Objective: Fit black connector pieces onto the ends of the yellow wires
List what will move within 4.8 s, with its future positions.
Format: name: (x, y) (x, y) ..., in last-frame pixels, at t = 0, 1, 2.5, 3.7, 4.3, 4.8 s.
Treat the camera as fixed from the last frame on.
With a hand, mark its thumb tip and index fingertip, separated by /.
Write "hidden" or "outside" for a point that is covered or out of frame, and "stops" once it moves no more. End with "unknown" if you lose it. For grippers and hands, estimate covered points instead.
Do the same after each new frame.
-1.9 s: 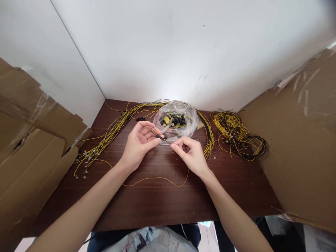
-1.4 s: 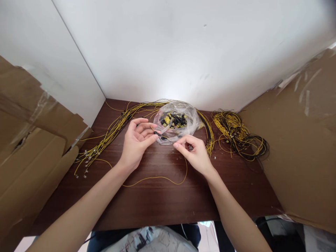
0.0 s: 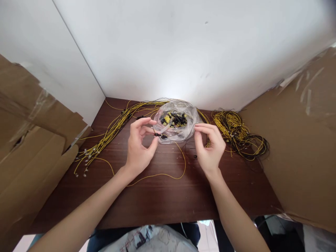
thin yellow wire paired with a black strand: (160, 174) (162, 186) (164, 186) (164, 188) (164, 190) (163, 190)
small black connector piece: (156, 134) (165, 136) (163, 133) (171, 143) (172, 143) hidden
left hand: (160, 139)/(152, 122) (169, 140)/(167, 140) (166, 136)/(168, 137) (175, 147)/(172, 153) (173, 144)/(174, 146) (175, 146)/(175, 146)
right hand: (199, 133)/(194, 130) (170, 147)/(169, 151) (173, 146)/(170, 146) (176, 144)/(173, 146) (179, 141)/(173, 138) (174, 145)/(171, 143)

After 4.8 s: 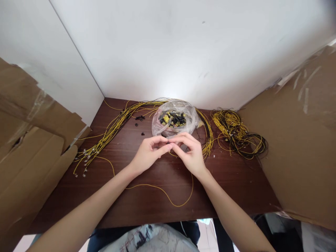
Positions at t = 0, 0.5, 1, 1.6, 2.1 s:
thin yellow wire paired with a black strand: (162, 190) (163, 191) (157, 182) (142, 183) (141, 184)
left hand: (174, 145)/(174, 146) (172, 152)/(177, 151) (165, 129)/(167, 131) (165, 127)/(163, 130) (163, 127)/(163, 129)
right hand: (172, 144)/(169, 142) (176, 141)/(171, 139) (150, 160)/(147, 159) (135, 157)/(135, 159) (138, 156)/(134, 158)

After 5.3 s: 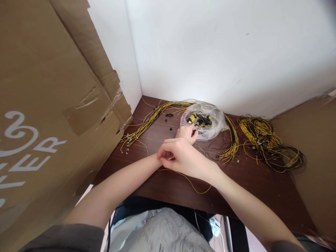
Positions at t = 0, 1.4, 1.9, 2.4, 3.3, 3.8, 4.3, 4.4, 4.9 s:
thin yellow wire paired with a black strand: hidden (187, 181) (187, 182) (188, 182) (187, 182) (195, 194) stops
right hand: (164, 158)/(159, 161) (167, 158)/(161, 160) (163, 158)/(161, 159) (156, 154)/(147, 153) (171, 156)/(164, 157) (164, 168)/(158, 164) (166, 167)/(165, 168) (166, 168)/(164, 166) (164, 165)/(162, 165)

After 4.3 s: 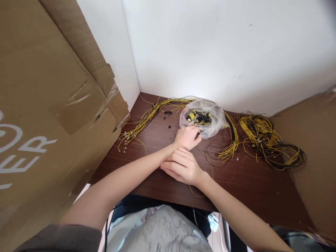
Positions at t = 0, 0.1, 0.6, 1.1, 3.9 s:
thin yellow wire paired with a black strand: (193, 193) (193, 192) (192, 192) (185, 179) (182, 178)
left hand: (200, 134)/(198, 135) (200, 134)/(198, 135) (200, 134)/(198, 136) (200, 135)/(198, 136) (208, 146)/(227, 140)
right hand: (164, 166)/(163, 167) (164, 167)/(162, 165) (162, 164)/(160, 164) (177, 158)/(177, 159) (198, 130)/(194, 130)

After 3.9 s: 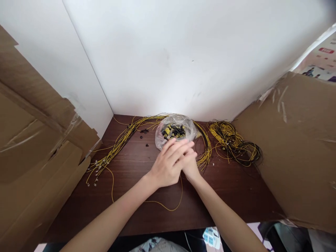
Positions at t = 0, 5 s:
left hand: (182, 162)/(196, 153) (167, 140)/(166, 145)

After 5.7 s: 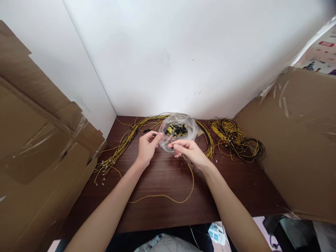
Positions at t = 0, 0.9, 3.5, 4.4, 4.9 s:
thin yellow wire paired with a black strand: (168, 197) (167, 190) (203, 173) (181, 161) (183, 164)
left hand: (163, 134)/(162, 138) (148, 126)/(148, 130) (115, 119)/(120, 119) (126, 118)/(129, 121) (149, 127)/(151, 129)
right hand: (173, 146)/(169, 147) (185, 149)/(183, 152) unknown

